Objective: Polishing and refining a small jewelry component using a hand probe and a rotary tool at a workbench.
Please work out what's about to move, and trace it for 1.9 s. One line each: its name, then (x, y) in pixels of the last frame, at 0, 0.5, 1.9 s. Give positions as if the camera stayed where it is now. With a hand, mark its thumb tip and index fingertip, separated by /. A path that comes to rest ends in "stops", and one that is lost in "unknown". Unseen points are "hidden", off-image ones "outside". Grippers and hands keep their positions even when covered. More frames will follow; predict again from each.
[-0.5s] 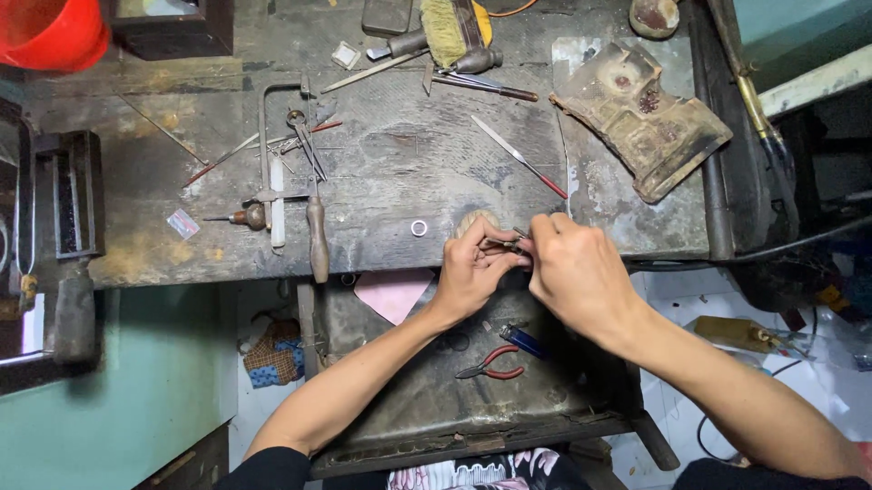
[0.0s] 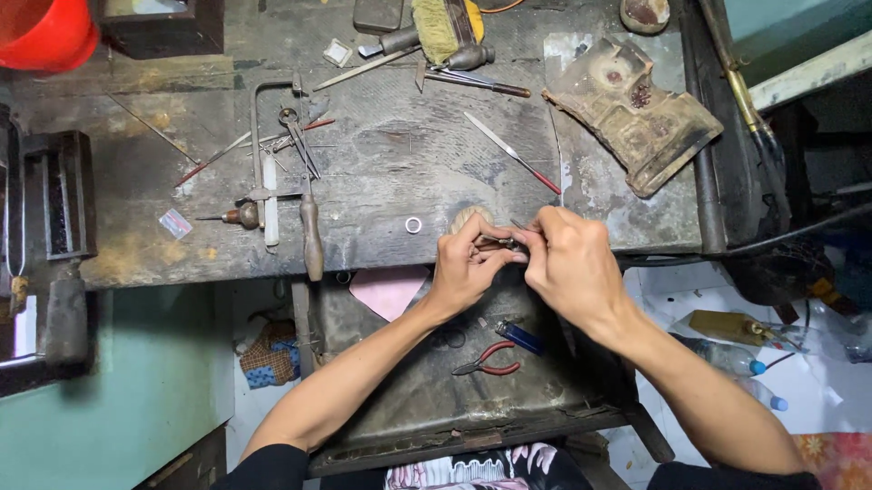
gray rotary tool handpiece: (519, 246) (526, 242) (531, 210)
small metal chuck key: (519, 225) (525, 221) (467, 117)
left hand: (514, 252)/(504, 236) (517, 254)/(506, 236) (361, 307)/(360, 289)
right hand: (526, 232)/(538, 242) (530, 209)/(535, 211) (526, 220)/(535, 200)

